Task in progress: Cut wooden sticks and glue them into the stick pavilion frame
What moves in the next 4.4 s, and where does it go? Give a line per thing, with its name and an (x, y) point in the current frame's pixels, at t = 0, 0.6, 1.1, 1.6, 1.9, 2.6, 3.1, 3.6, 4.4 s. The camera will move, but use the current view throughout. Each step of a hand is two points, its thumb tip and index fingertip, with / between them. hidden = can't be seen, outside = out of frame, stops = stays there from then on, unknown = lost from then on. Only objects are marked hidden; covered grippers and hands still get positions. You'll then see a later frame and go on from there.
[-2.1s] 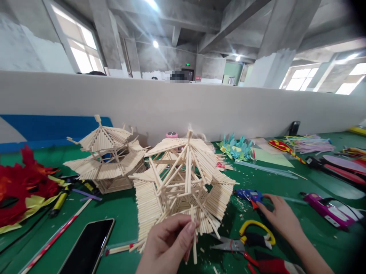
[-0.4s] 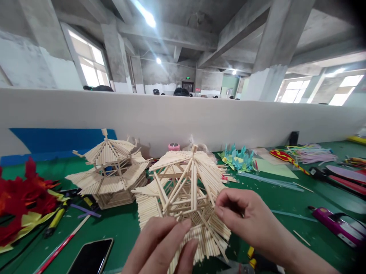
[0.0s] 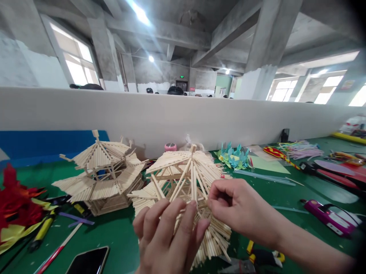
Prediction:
left hand: (196, 217)/(194, 206) (197, 213)/(193, 203) (194, 212)/(194, 201) (192, 211)/(192, 201) (191, 209)/(192, 202) (191, 208)/(194, 202) (188, 209)/(193, 201) (191, 213)/(197, 202) (192, 209)/(197, 201)
right hand: (213, 208)/(216, 214) (211, 208)/(214, 214) (205, 203)/(208, 213) (204, 203)/(209, 214) (204, 203)/(208, 215) (203, 204)/(206, 216) (202, 204)/(205, 214) (206, 182)/(196, 170) (206, 180)/(194, 174)

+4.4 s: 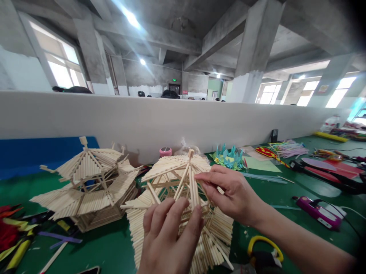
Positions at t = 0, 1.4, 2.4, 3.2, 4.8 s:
left hand: (193, 217)/(198, 209) (189, 220)/(197, 211) (190, 221)/(197, 209) (194, 219)/(198, 209) outside
right hand: (206, 186)/(194, 179) (199, 173)/(204, 180) (204, 183)/(193, 180) (206, 185)/(195, 180) (266, 211)/(265, 206)

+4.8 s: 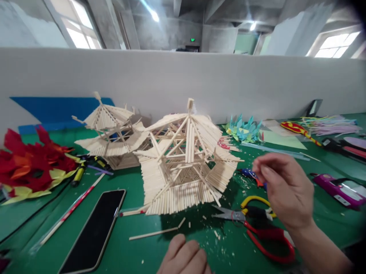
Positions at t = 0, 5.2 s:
long wooden stick: (157, 232) (189, 157)
right hand: (262, 167)/(261, 162) (203, 138)/(192, 128)

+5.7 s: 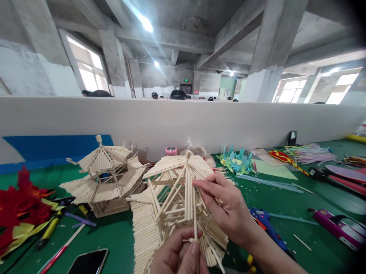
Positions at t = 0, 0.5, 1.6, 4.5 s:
long wooden stick: (196, 226) (197, 234) (195, 228) hidden

